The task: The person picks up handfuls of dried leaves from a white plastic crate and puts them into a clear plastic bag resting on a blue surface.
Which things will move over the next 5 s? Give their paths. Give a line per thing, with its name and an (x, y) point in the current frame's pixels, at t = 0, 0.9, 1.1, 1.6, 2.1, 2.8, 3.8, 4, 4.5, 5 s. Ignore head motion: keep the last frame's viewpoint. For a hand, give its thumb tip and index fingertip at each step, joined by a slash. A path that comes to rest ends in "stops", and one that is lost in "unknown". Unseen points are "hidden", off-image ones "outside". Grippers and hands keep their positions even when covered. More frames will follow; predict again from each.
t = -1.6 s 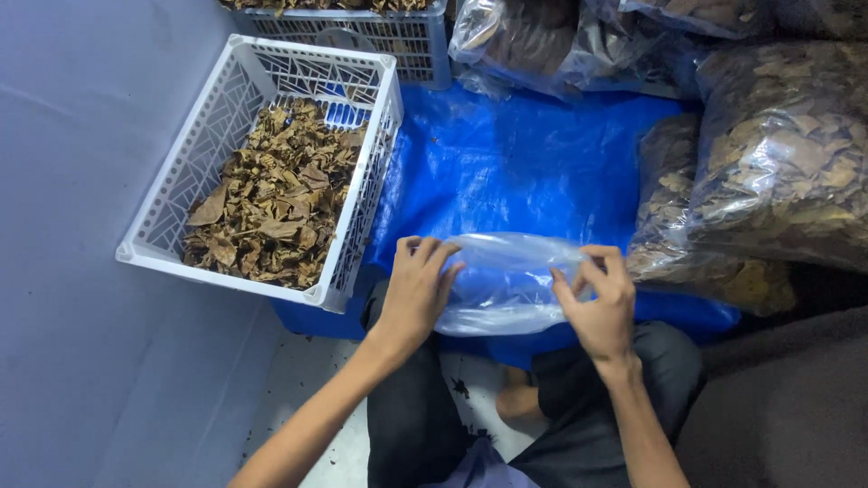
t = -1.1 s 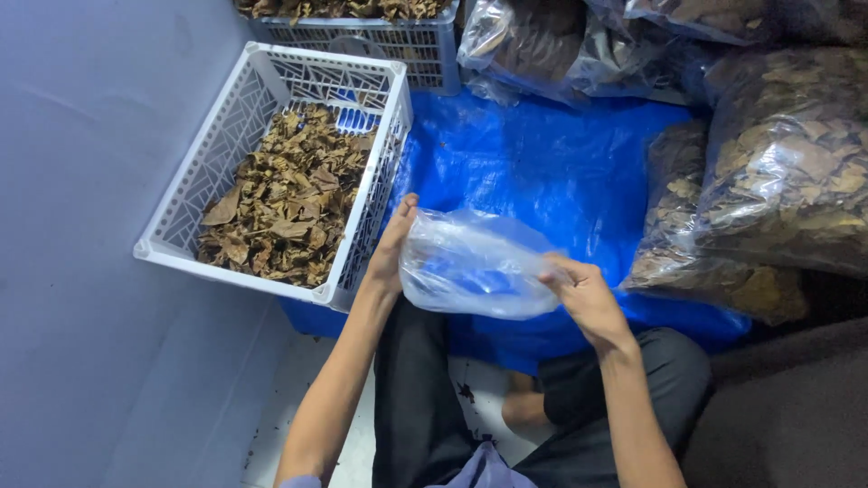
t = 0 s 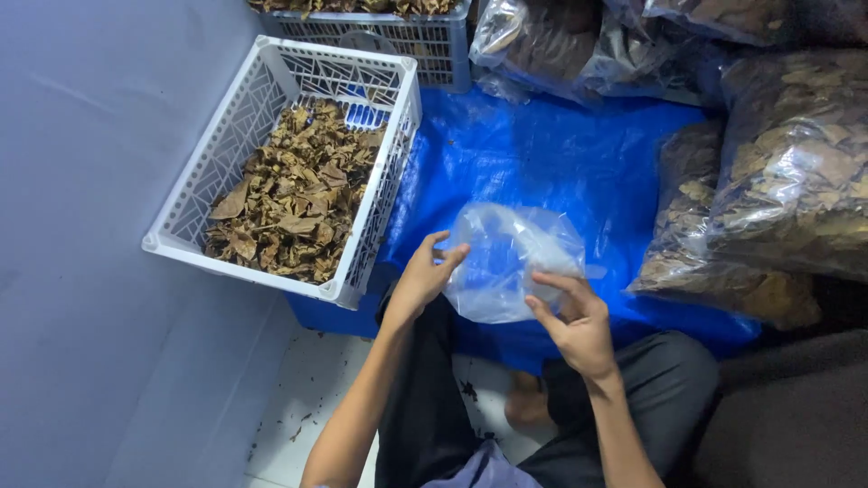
clear plastic bag: (515, 263) (509, 258) (511, 259) (513, 270) (512, 259) (521, 238) (534, 233) (543, 228) stops
left hand: (469, 247)/(447, 237) (450, 243)/(416, 229) (439, 242)/(410, 240) (439, 261)/(441, 246) (459, 265)/(461, 223) (466, 234)/(472, 227) (485, 244)/(490, 210) (495, 240)/(496, 217) (318, 234)/(323, 236) (262, 168)/(251, 170)
right hand: (523, 304)/(532, 277) (557, 299)/(580, 257) (588, 296)/(607, 254) (562, 280)/(568, 275) (569, 281)/(569, 262) (553, 259)/(565, 243) (494, 243)/(507, 214) (502, 238)/(511, 214) (416, 228)/(410, 223) (275, 125)/(302, 102)

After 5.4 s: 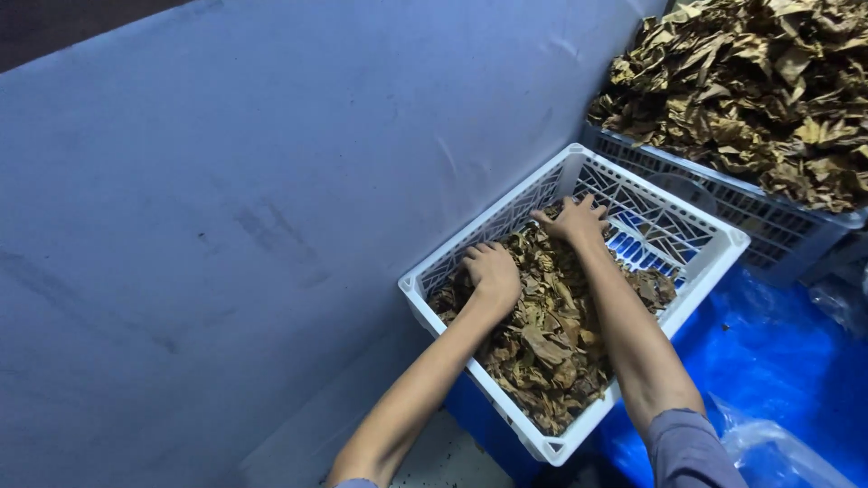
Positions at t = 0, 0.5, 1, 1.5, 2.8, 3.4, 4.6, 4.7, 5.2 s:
handful of dried leaves: hidden hidden (532, 255) (525, 250) (521, 255) (516, 261) (574, 317) (620, 339) (749, 480)
left hand: (504, 265)/(488, 248) (508, 260)/(492, 250) (517, 241)/(498, 244) (514, 240)/(504, 247) (499, 217)/(493, 226) (477, 242)/(486, 246) (544, 288)/(552, 299) (576, 317)/(579, 329) (745, 416)/(716, 426)
right hand: (530, 205)/(565, 202) (533, 234)/(533, 229) (523, 236)/(529, 239) (526, 271)/(520, 250) (547, 209)/(528, 222) (531, 235)/(528, 226) (621, 315)/(603, 312) (683, 347)/(668, 346) (791, 456)/(785, 465)

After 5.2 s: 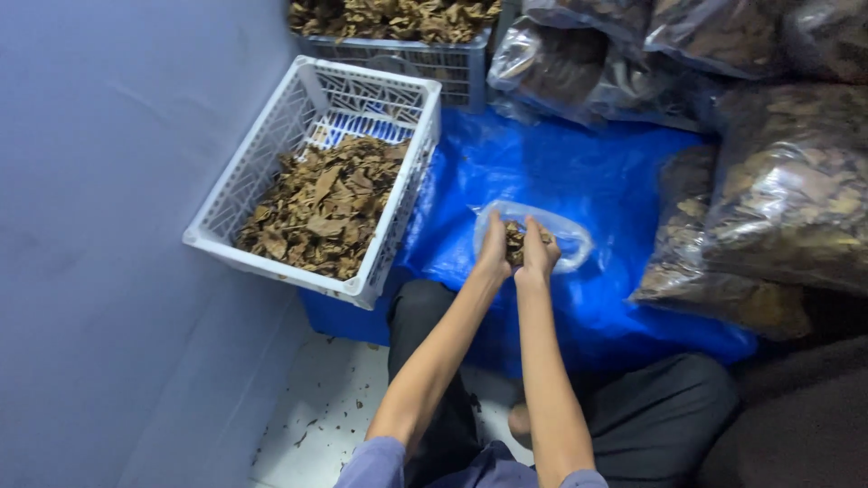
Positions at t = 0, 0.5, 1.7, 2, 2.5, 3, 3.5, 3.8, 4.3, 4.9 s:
clear plastic bag: (540, 236) (540, 236) (540, 236) (527, 254) (530, 269) (537, 268) (543, 243) (550, 233) (551, 232) (532, 241)
handful of dried leaves: (515, 243) (520, 243) (521, 266) (505, 255) (510, 266) (514, 261) (538, 233) (546, 236) (547, 235) (538, 245)
left hand: (486, 201)/(492, 223) (513, 199)/(489, 217) (518, 282)/(509, 274) (548, 289)/(559, 265) (554, 302)/(558, 290) (551, 294)/(567, 282) (512, 238)/(481, 220) (499, 246)/(491, 237) (506, 249)/(483, 224) (266, 264)/(267, 248)
right hand: (528, 213)/(534, 223) (531, 224)/(549, 213) (561, 255)/(587, 236) (566, 272)/(577, 267) (573, 270)/(575, 262) (587, 252)/(589, 245) (578, 232)/(591, 216) (511, 248)/(507, 226) (513, 243)/(520, 216) (513, 253)/(515, 245)

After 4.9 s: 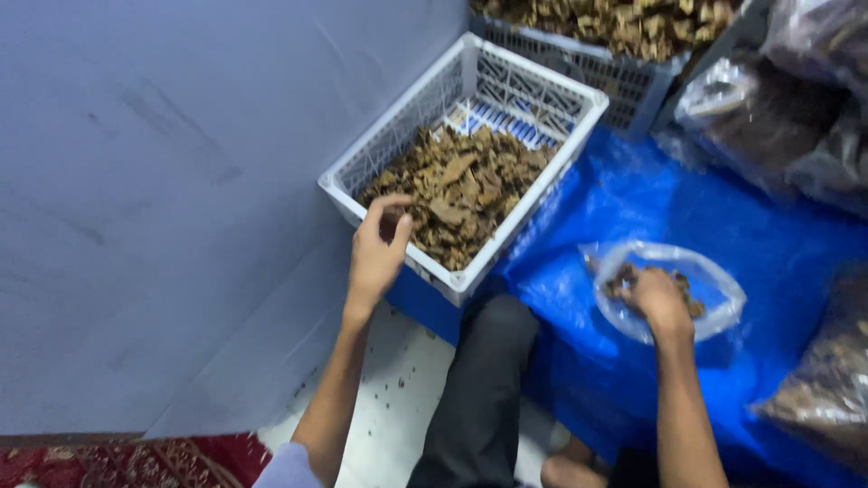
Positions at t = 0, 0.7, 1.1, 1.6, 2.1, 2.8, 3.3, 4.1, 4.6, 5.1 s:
handful of dried leaves: hidden (430, 199) (427, 187) (405, 163) (408, 149) (406, 153) (445, 159) (660, 299) (699, 296) (671, 305)
left hand: (407, 217)/(410, 202) (407, 205)/(392, 170) (407, 177)/(406, 169) (376, 142)/(388, 137) (382, 140)/(390, 125) (388, 133)/(394, 140) (435, 154)/(439, 163) (653, 261)/(637, 272) (695, 258)/(646, 252) (655, 290)/(636, 262)
right hand: (621, 288)/(625, 280) (428, 243)/(447, 180) (442, 202)/(433, 172) (403, 182)/(395, 129) (403, 137)/(423, 115) (407, 130)/(405, 120) (455, 135)/(453, 123) (699, 275)/(685, 288) (788, 277)/(742, 299) (667, 318)/(704, 305)

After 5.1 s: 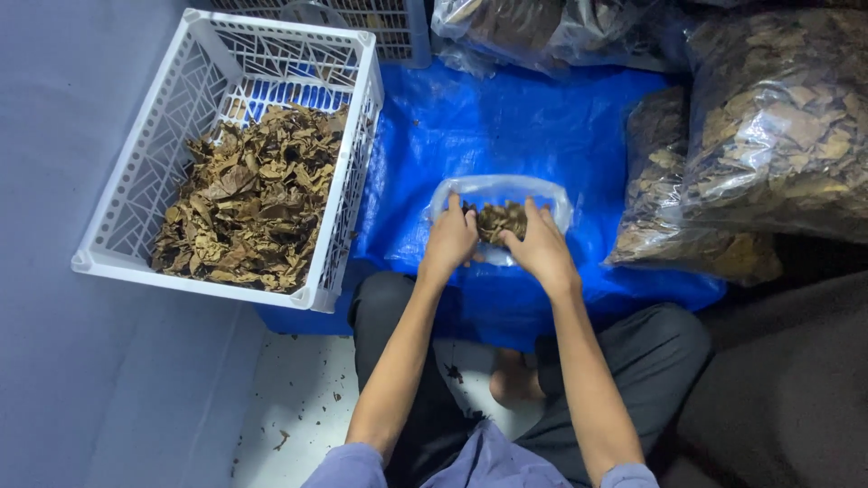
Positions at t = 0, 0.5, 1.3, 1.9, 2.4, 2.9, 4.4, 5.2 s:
handful of dried leaves: (499, 221) (489, 223) (467, 212) (480, 224) stops
handful of dried leaves: hidden hidden hidden (196, 217) (186, 212) (208, 166) (209, 189) (216, 173)
left hand: (478, 215)/(457, 194) (454, 215)/(423, 183) (412, 232)/(398, 201) (166, 199)/(180, 210) (140, 196)/(162, 205) (87, 204)/(127, 195) (165, 167)/(194, 175) (194, 139)/(219, 142)
right hand: (505, 232)/(531, 203) (482, 249)/(481, 218) (447, 230)/(456, 210) (198, 241)/(183, 181) (199, 211)/(180, 196) (203, 126)/(215, 117) (204, 169)/(213, 171) (185, 139)/(182, 142)

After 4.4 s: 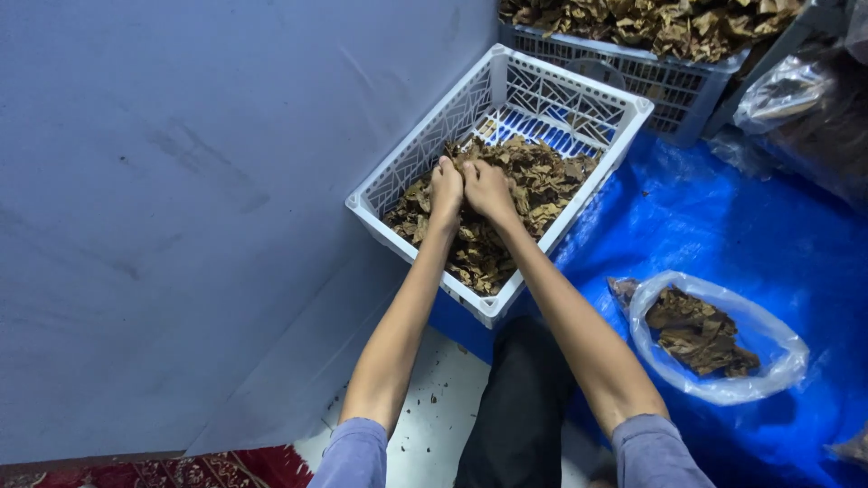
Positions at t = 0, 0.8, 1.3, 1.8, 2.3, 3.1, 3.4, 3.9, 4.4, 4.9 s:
handful of dried leaves: (462, 183) (479, 174) (491, 182) (509, 165) (504, 154) (577, 198) (698, 327) (705, 347) (711, 350) (697, 333)
left hand: (447, 155)/(452, 166) (474, 140)/(483, 147) (496, 115)/(496, 123) (459, 122)/(457, 120) (459, 127)/(477, 116) (560, 164)/(582, 156) (699, 290)/(712, 293) (707, 307)/(702, 319) (740, 327)/(688, 296) (653, 318)/(647, 291)
right hand: (464, 165)/(464, 168) (475, 140)/(470, 141) (498, 143)/(491, 153) (523, 136)/(506, 140) (533, 119)/(526, 102) (615, 164)/(607, 156) (732, 296)/(727, 289) (742, 333)/(752, 328) (715, 359)/(734, 330) (672, 348)/(678, 321)

